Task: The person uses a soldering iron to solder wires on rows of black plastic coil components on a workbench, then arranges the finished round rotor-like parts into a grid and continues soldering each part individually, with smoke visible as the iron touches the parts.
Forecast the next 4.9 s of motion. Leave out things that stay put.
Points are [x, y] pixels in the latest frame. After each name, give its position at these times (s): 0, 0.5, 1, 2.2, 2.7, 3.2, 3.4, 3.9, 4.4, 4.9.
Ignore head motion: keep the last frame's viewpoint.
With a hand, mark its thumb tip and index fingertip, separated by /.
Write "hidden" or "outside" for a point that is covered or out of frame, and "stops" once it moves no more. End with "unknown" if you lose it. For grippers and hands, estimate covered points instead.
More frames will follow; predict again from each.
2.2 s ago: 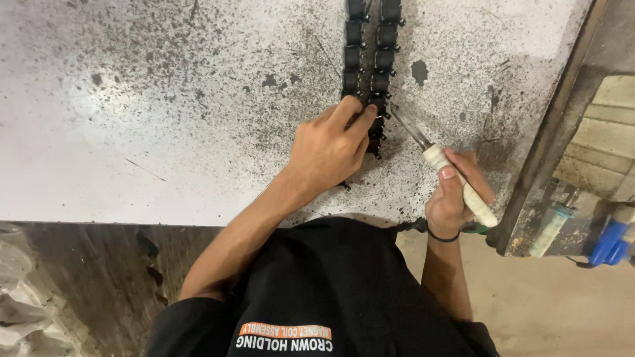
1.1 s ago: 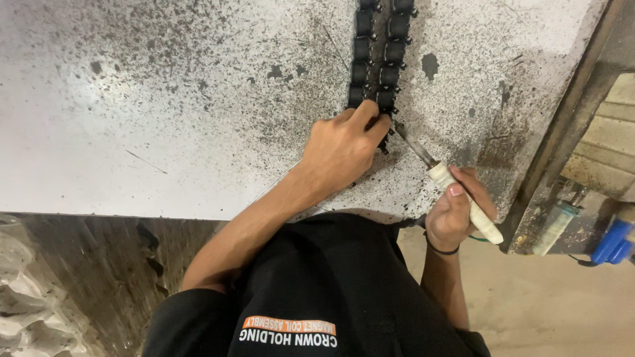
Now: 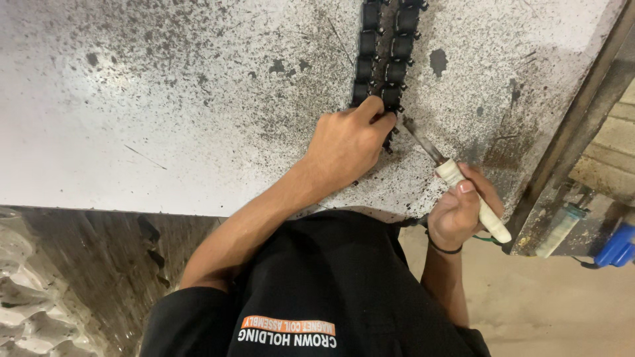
white-handled soldering iron: [458, 181] [454, 185] [475, 184] [446, 204] [448, 202] [450, 201] [446, 202] [448, 204] [472, 211] [577, 293]
left hand: [377, 133]/[389, 119] [376, 134]/[388, 118] [383, 129]/[387, 119] [365, 155]/[382, 136] [371, 160]/[384, 140] [372, 154]/[383, 139] [371, 154]/[384, 139] [370, 154]/[385, 138] [375, 151]/[383, 140] [222, 69]/[239, 61]
right hand: [464, 188]/[461, 174] [463, 191]/[466, 181] [480, 195]/[486, 180] [452, 212]/[467, 203] [455, 210]/[469, 201] [458, 207]/[459, 196] [456, 210]/[467, 202] [456, 210]/[469, 203] [476, 218]/[480, 210] [592, 309]/[581, 287]

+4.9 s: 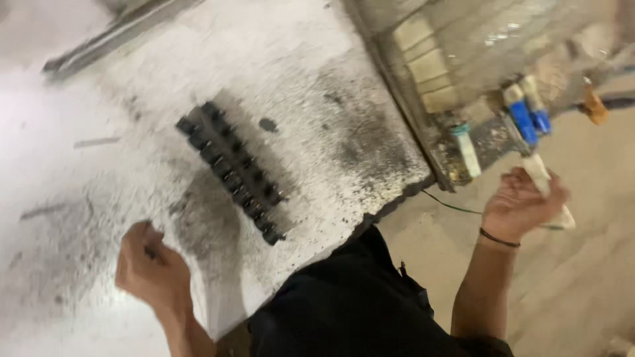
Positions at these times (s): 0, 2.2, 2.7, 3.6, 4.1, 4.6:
white-handled soldering iron: [539, 177] [490, 128] stops
test probe with red leads: hidden hidden [473, 241] [383, 177] [337, 145] [321, 159]
left hand: [144, 237]/[151, 224] [389, 292]/[413, 308] [422, 275]/[457, 260] unknown
right hand: [561, 180]/[540, 168] [516, 189]/[524, 176] [470, 226]/[462, 213] unknown

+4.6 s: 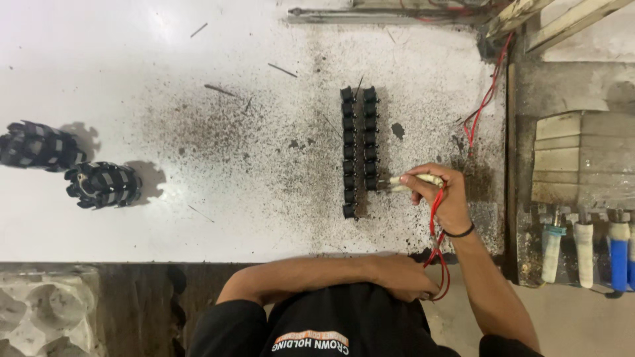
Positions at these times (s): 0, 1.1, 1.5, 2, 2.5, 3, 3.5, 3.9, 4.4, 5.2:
test probe with red leads: [417, 181] [414, 166] [417, 152] [413, 151] [410, 141] [415, 123] [415, 108] [420, 90] [413, 90] [386, 107]
right hand: [406, 180]/[406, 177] [403, 165]/[402, 161] [404, 150]/[403, 146] [399, 152]/[399, 148] [399, 139]/[399, 134] [403, 121]/[403, 117] [401, 106]/[402, 103] [410, 90]/[411, 86] [398, 90]/[399, 87] [377, 105]/[378, 102]

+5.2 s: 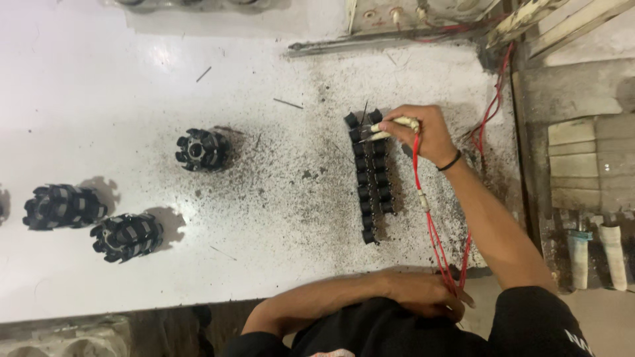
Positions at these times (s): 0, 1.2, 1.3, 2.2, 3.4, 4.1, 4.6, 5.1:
test probe with red leads: [393, 127] [398, 160] [399, 160] [407, 191] [415, 220] [416, 236] [433, 230] [569, 151]
left hand: [447, 319]/[455, 321] [442, 323]/[450, 326] [438, 317]/[459, 320] [436, 327]/[450, 328] [435, 331]/[444, 328] [436, 331]/[439, 324] [428, 321]/[446, 326] [423, 251]/[434, 248]
right hand: [384, 126]/[385, 122] [386, 158]/[387, 151] [386, 159]/[387, 151] [397, 191]/[398, 186] [404, 225]/[404, 216] [405, 237]/[405, 228] [421, 231]/[417, 218] outside

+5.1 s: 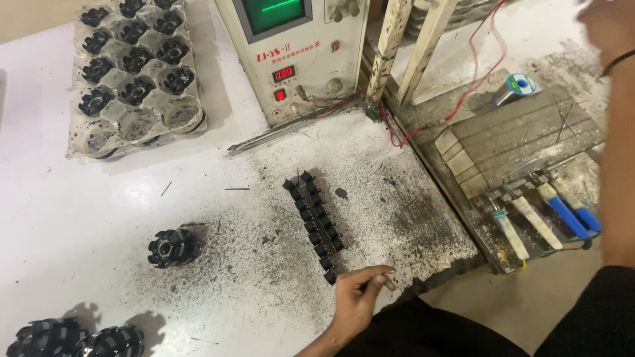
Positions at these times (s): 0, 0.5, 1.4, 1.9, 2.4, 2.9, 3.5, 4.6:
test probe with red leads: [428, 148] [488, 50] stops
bunch of small black coils: [315, 222] [315, 222] [330, 218] [321, 211] [244, 191] [233, 181] [217, 189] [235, 131]
left hand: [382, 272]/[391, 267] [249, 331]/[251, 326] outside [332, 196]/[324, 177] [244, 181]/[229, 187] [250, 186]/[225, 181] [187, 177]/[186, 165] [221, 150]/[217, 155]
right hand: [577, 13]/outside [269, 260]/[280, 258] [343, 289]/[337, 272] [322, 245]/[321, 216] [266, 195]/[249, 179] [201, 123]/[196, 103] [235, 218]/[208, 194] [236, 150]/[232, 138]

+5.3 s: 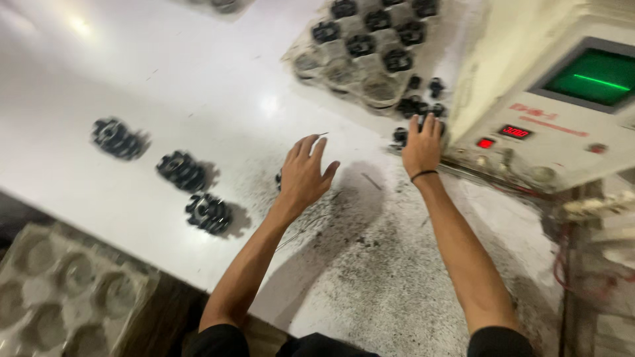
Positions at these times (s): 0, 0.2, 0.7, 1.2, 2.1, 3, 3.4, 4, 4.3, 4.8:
round black stator: [284, 179] [297, 181] [397, 178] [397, 178] [393, 186] [451, 228] [452, 222] [482, 199] stops
round black stator: hidden hidden hidden hidden hidden [415, 280] [458, 294] [466, 242] [471, 235] [471, 235]
round black stator: hidden hidden hidden hidden hidden [387, 206] [387, 206] [387, 206] [389, 205] [467, 284]
stack of round black stators: [208, 213] [208, 213] [234, 198] [313, 178] [334, 169] stops
stack of round black stators: [183, 171] [183, 171] [183, 171] [225, 178] [307, 195] stops
stack of round black stators: [118, 139] [118, 139] [118, 139] [118, 139] [274, 165] [302, 165] stops
left hand: [336, 164]/[323, 139] [302, 201]/[291, 172] [262, 199]/[224, 182] [190, 131]/[171, 138] [302, 176]/[275, 161] [417, 300]/[408, 262] [441, 242]/[451, 224] [482, 216]/[485, 195] [387, 222]/[397, 182] [460, 263]/[467, 241]
right hand: [415, 134]/[414, 106] [331, 186]/[316, 156] [342, 199]/[346, 155] [318, 196]/[306, 166] [386, 197]/[389, 166] [430, 242]/[451, 240] [436, 306]/[456, 301] [443, 248]/[463, 247] [450, 261]/[474, 244] [453, 302]/[462, 288]

